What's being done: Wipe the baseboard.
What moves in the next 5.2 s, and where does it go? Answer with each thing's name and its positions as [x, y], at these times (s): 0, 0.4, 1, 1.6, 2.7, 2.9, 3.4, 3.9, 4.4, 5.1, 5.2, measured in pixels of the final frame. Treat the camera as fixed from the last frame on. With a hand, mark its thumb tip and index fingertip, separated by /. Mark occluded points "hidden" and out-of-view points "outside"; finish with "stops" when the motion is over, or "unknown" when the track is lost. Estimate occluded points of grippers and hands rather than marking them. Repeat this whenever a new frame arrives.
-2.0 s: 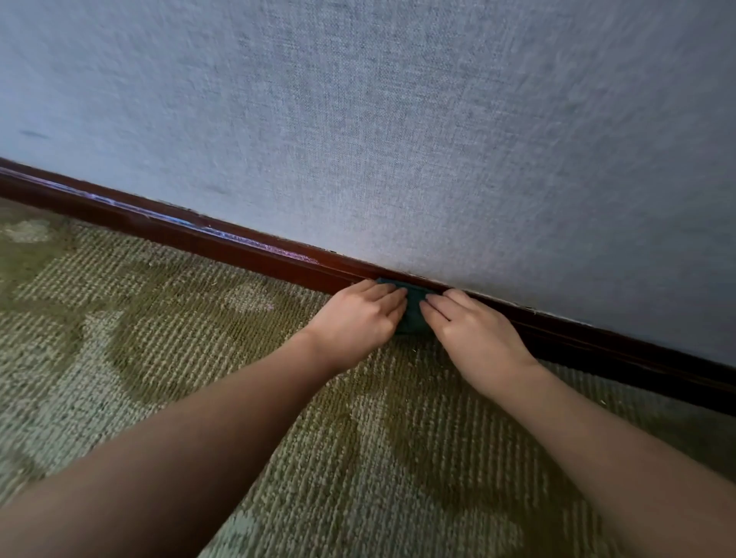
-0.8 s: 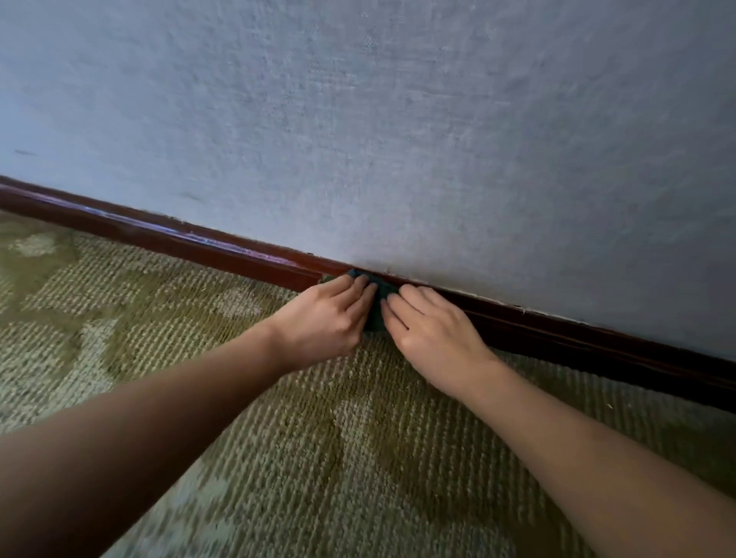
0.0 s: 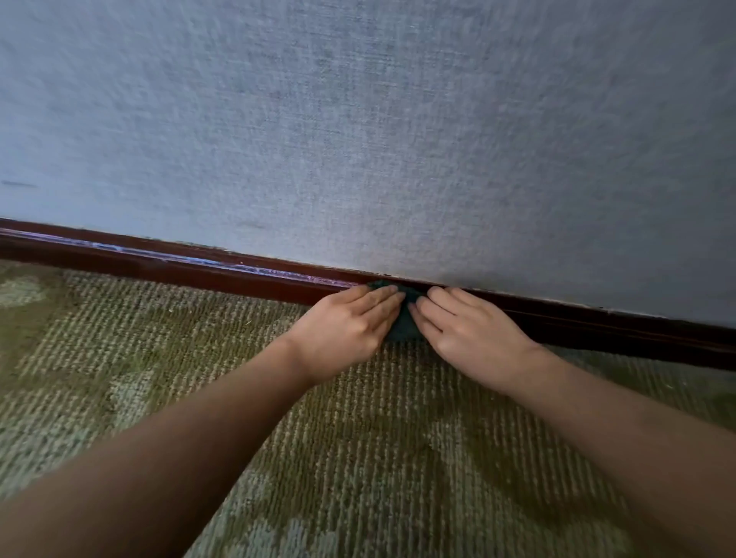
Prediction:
dark green cleaning cloth: [404, 312] [385, 314] [384, 309] [379, 311] [312, 302] [318, 304] [380, 313] [370, 311] [332, 304] [352, 308] [364, 311]
left hand: [371, 342]/[399, 317] [347, 347]/[375, 322] [350, 346]/[375, 322] [329, 348]/[362, 316] [260, 333]/[292, 300] [272, 331]/[301, 302] [342, 340]/[366, 318] [331, 342]/[354, 319] [284, 332]/[311, 306] [311, 329]/[334, 305] [321, 327]/[345, 306]
right hand: [432, 318]/[417, 309] [413, 325]/[400, 308] [414, 317]/[403, 307] [414, 330]/[399, 301] [344, 321]/[328, 297] [353, 314]/[335, 294] [421, 328]/[401, 302] [413, 324]/[395, 295] [367, 319]/[351, 296] [386, 325]/[369, 302] [397, 329]/[380, 304]

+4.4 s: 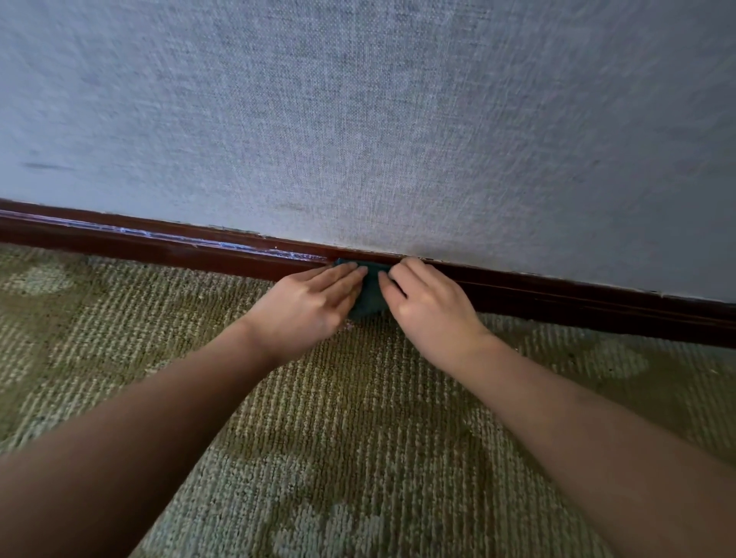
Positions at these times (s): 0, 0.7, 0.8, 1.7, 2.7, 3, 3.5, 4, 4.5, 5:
dark green cleaning cloth: [370, 289] [392, 293] [404, 296] [433, 301] [370, 288] [354, 287] [381, 283] stops
left hand: [321, 317]/[348, 291] [349, 315]/[373, 290] [361, 313]/[385, 290] [372, 322]/[407, 298] [317, 312]/[346, 287] [319, 306]/[336, 289] [340, 310]/[362, 282] [353, 312]/[373, 281] [351, 329]/[365, 302] [355, 323]/[370, 305]
right hand: [407, 304]/[391, 280] [427, 310]/[410, 286] [439, 314]/[422, 289] [476, 309]/[451, 293] [408, 298]/[390, 278] [387, 307]/[375, 291] [407, 291]/[403, 289] [427, 311]/[402, 280] [414, 295]/[397, 280] [414, 292]/[399, 277]

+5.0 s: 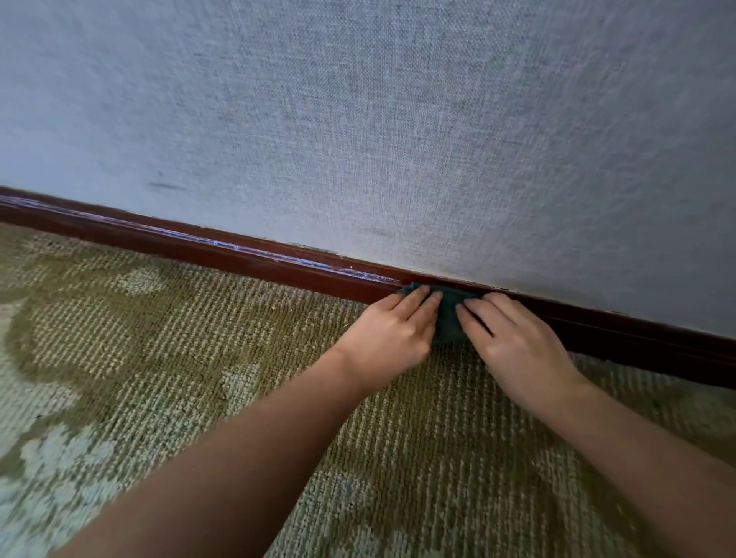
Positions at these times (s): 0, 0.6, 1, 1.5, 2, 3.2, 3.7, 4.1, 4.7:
dark green cleaning cloth: [447, 314] [446, 315] [446, 315] [445, 314] [434, 312] [428, 303] [418, 304] [415, 305] [383, 299]
left hand: [420, 347]/[437, 331] [421, 341]/[435, 328] [422, 351]/[436, 329] [419, 350]/[436, 327] [406, 342]/[416, 325] [402, 334]/[410, 316] [391, 322]/[404, 312] [386, 323]/[399, 308] [344, 322]/[366, 299]
right hand: [487, 322]/[469, 306] [485, 322]/[470, 304] [486, 331]/[470, 306] [486, 324]/[469, 303] [474, 322]/[452, 303] [461, 326]/[448, 305] [457, 317]/[438, 300] [448, 312]/[432, 296] [418, 308]/[402, 290]

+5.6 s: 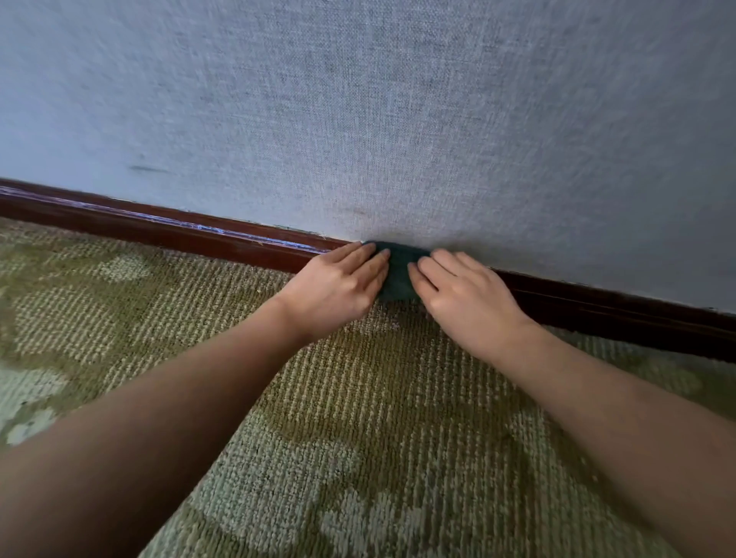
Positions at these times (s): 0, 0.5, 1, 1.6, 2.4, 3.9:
dark green cleaning cloth: [398, 272] [365, 263] [335, 258] [335, 273] [355, 278] [329, 275]
left hand: [357, 295]/[378, 269] [315, 284]/[342, 260] [297, 264]/[320, 253] [306, 279]/[318, 270] [316, 290]/[337, 274] [276, 296]/[303, 269]
right hand: [435, 281]/[418, 272] [415, 297]/[395, 258] [365, 285]/[355, 268] [368, 287]/[354, 278] [397, 294]/[379, 268] [363, 291]/[344, 262]

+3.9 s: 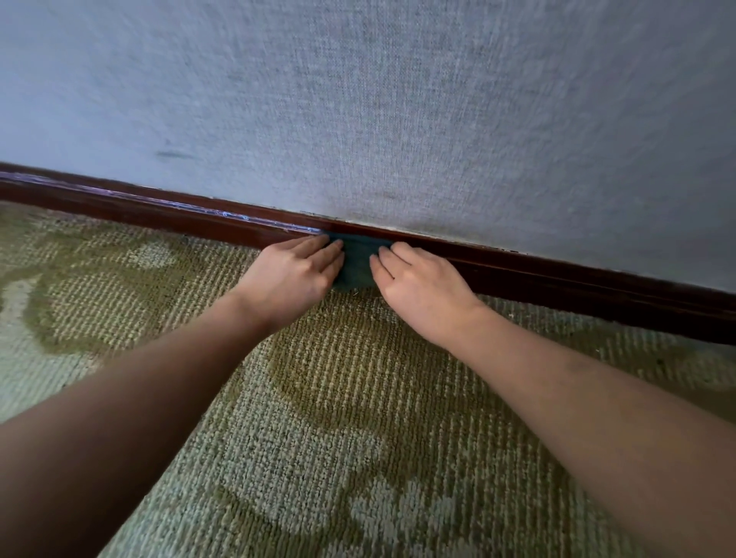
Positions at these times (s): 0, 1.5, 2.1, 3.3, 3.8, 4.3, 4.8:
dark green cleaning cloth: [357, 262] [350, 256] [325, 247] [324, 251] [312, 252] stops
left hand: [303, 284]/[330, 256] [307, 269]/[325, 251] [288, 265]/[308, 246] [299, 257]/[316, 252] [285, 254]/[305, 248] [286, 276]/[305, 257] [277, 274]/[300, 262]
right hand: [391, 278]/[371, 249] [389, 265]/[373, 268] [360, 264]/[359, 263] [342, 254]/[338, 240] [340, 258]/[337, 240] [353, 272]/[340, 242] [349, 278]/[337, 251]

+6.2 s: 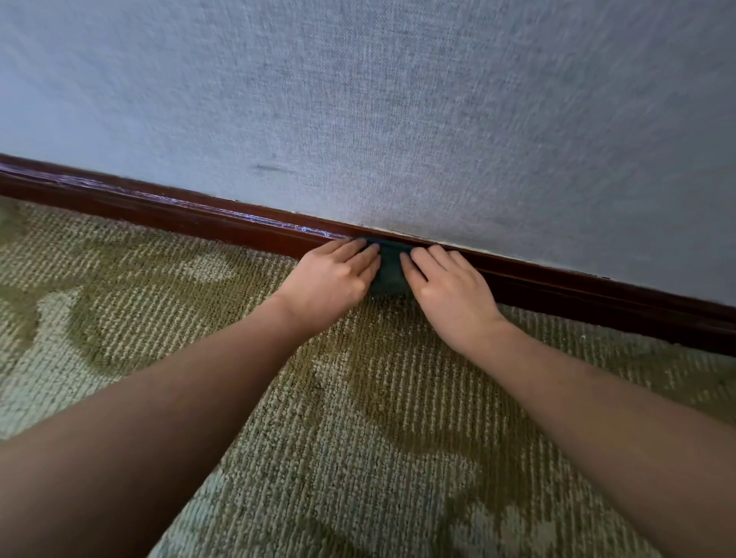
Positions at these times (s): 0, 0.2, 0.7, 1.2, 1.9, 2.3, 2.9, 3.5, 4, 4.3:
dark green cleaning cloth: [390, 267] [389, 268] [390, 270] [390, 268] [390, 280] [390, 268] [389, 269] [389, 269] [370, 265] [351, 260]
left hand: [343, 295]/[368, 266] [342, 295]/[367, 268] [348, 300]/[367, 281] [348, 299]/[370, 273] [351, 298]/[366, 284] [350, 296]/[367, 276] [353, 306]/[374, 280] [358, 283]/[379, 257] [327, 284]/[350, 258] [305, 289]/[327, 260]
right hand: [428, 293]/[413, 258] [429, 294]/[414, 259] [427, 292]/[413, 263] [433, 296]/[417, 264] [429, 300]/[415, 274] [435, 294]/[418, 263] [437, 292]/[421, 261] [434, 279]/[413, 245] [416, 277]/[396, 243] [387, 263]/[364, 229]

